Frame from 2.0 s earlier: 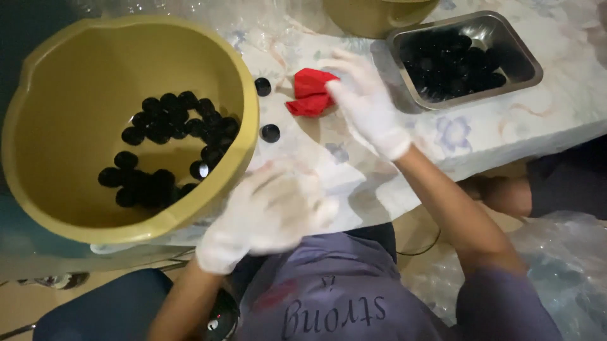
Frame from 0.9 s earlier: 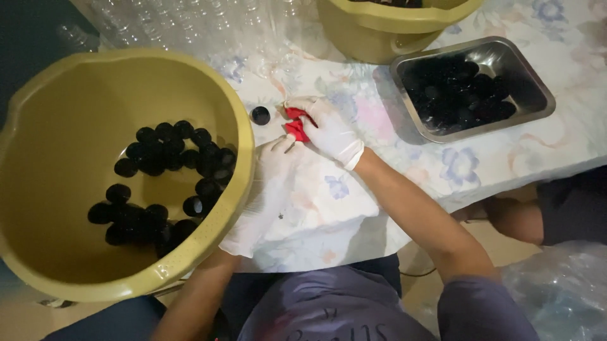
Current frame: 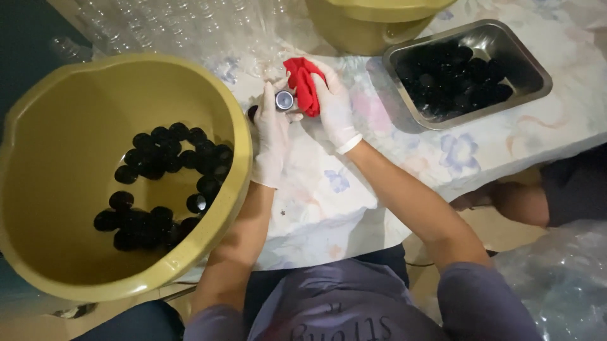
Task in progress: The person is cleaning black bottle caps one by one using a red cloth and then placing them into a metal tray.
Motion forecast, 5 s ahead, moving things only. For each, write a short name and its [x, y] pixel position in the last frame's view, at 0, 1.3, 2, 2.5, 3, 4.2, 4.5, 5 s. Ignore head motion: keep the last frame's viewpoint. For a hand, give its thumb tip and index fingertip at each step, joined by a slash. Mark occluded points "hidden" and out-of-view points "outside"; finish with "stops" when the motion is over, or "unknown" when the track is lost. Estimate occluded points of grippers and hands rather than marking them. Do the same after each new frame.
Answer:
red cloth: [304, 84] [303, 97] [299, 102] [296, 99] [299, 103] [304, 95] [304, 104] [312, 100]
black bottle cap: [284, 99] hidden hidden hidden hidden [297, 81] [299, 86] [304, 85]
left hand: [269, 82]/[286, 79] [283, 85]/[285, 91] [285, 83]/[283, 84] [279, 82]/[288, 82] [290, 87]/[294, 85] [282, 90]/[285, 71] [291, 88]/[290, 85] [297, 100]/[296, 70]
right hand: [305, 77]/[301, 62] [293, 88]/[291, 76] [296, 82]/[295, 83] [286, 96]/[294, 92] [289, 93]/[296, 103] [298, 91]/[301, 88] [298, 90]/[299, 92] [304, 83]/[306, 91]

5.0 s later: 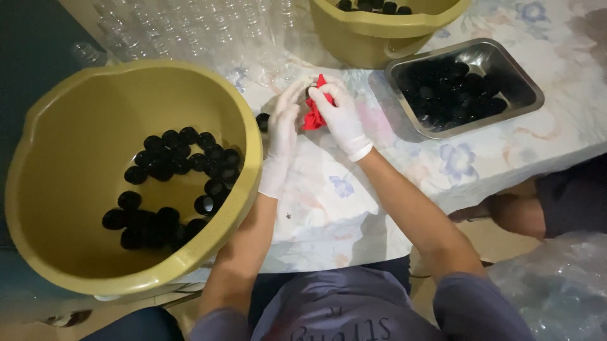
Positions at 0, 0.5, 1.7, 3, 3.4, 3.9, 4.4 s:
red cloth: [317, 106] [310, 115] [314, 111] [315, 124] [322, 126] [306, 113] [310, 114]
black bottle cap: [310, 92] [303, 97] [305, 94] hidden [315, 108] hidden hidden
left hand: [303, 106]/[303, 78] [298, 96]/[299, 89] [313, 103]/[307, 82] [323, 114]/[315, 99] [324, 116]/[309, 89] [311, 114]/[290, 83] [320, 119]/[301, 87]
right hand: [310, 90]/[311, 98] [305, 99]/[306, 102] [315, 88]/[308, 93] [309, 88]/[299, 93] [306, 87]/[304, 85] [306, 94]/[303, 80] [308, 95]/[309, 89]

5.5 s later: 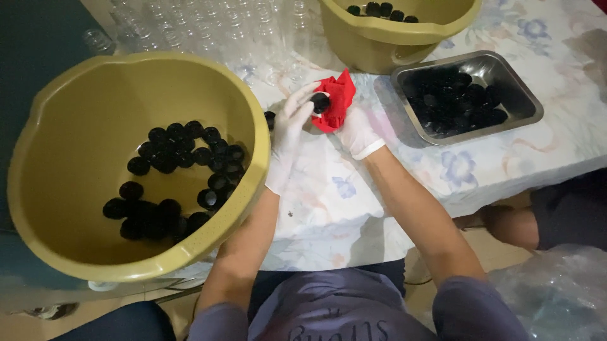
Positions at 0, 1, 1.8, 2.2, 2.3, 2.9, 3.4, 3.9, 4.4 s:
red cloth: [336, 101] [321, 108] [321, 106] [324, 106] [320, 104] [322, 104] stops
left hand: [315, 105]/[316, 83] [313, 99]/[306, 89] [313, 100]/[304, 84] [314, 99]/[307, 85] [314, 100]/[305, 82] [316, 105]/[308, 81] [312, 101]/[304, 80] [314, 100]/[309, 84] [317, 98]/[310, 82]
right hand: [327, 87]/[323, 83] [318, 104]/[312, 92] [321, 106]/[315, 91] [320, 106]/[317, 93] [319, 105]/[314, 90] [323, 104]/[315, 90] [324, 104]/[316, 90] [324, 109]/[315, 94] [324, 111]/[314, 93]

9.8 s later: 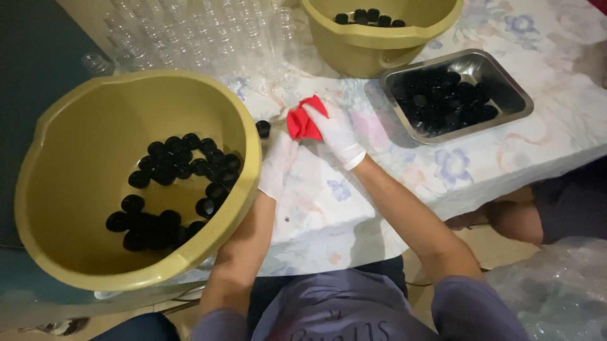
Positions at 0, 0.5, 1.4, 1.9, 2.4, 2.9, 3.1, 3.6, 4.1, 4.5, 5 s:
red cloth: [305, 119] [307, 127] [309, 121] [307, 122] [367, 7] [271, 127] [265, 136] [327, 89] [323, 115] [318, 117] [325, 108]
black bottle cap: [263, 129] [263, 129] [263, 129] [263, 129] [263, 129] [283, 109] [292, 101] [316, 78] [305, 103] [297, 102] [304, 111]
left hand: [302, 105]/[303, 103] [299, 108]/[302, 107] [295, 103]/[295, 103] [291, 101]/[295, 95] [306, 111]/[322, 107] [319, 152]/[316, 150] [308, 148]/[306, 147] [310, 116]/[310, 105] [309, 111]/[300, 94] [305, 107]/[296, 92] [300, 105]/[299, 104]
right hand: [306, 103]/[309, 113] [296, 122]/[303, 111] [301, 104]/[306, 109] [298, 114]/[304, 105] [381, 8]/outside [267, 122]/[258, 110] [260, 145]/[255, 134] [312, 74]/[316, 64] [309, 97]/[312, 92] [305, 98]/[308, 95] [318, 88]/[328, 85]

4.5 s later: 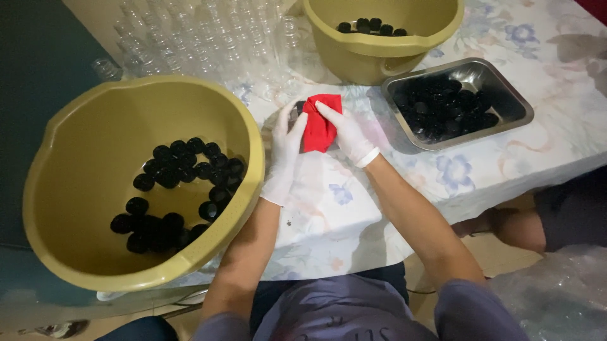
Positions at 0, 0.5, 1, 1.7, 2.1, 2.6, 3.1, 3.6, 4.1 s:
red cloth: [321, 122] [327, 113] [308, 126] [313, 129] [327, 123] [323, 123] [309, 120] [330, 109] [326, 113]
black bottle cap: [301, 107] [307, 116] hidden hidden [315, 115] [310, 116] [312, 113] [316, 110] [312, 117]
left hand: [308, 112]/[299, 97] [303, 110]/[302, 110] [292, 107]/[296, 111] [300, 111]/[308, 112] [319, 120]/[314, 108] [320, 124]/[311, 108] [298, 113]/[301, 116] [305, 115]/[308, 109] [322, 124]/[312, 106]
right hand: [308, 104]/[311, 101] [321, 94]/[331, 91] [294, 129]/[300, 113] [292, 128]/[303, 123] [315, 101]/[316, 114] [308, 106]/[308, 119] [293, 131]/[305, 107] [313, 98]/[312, 113] [316, 101]/[318, 124]

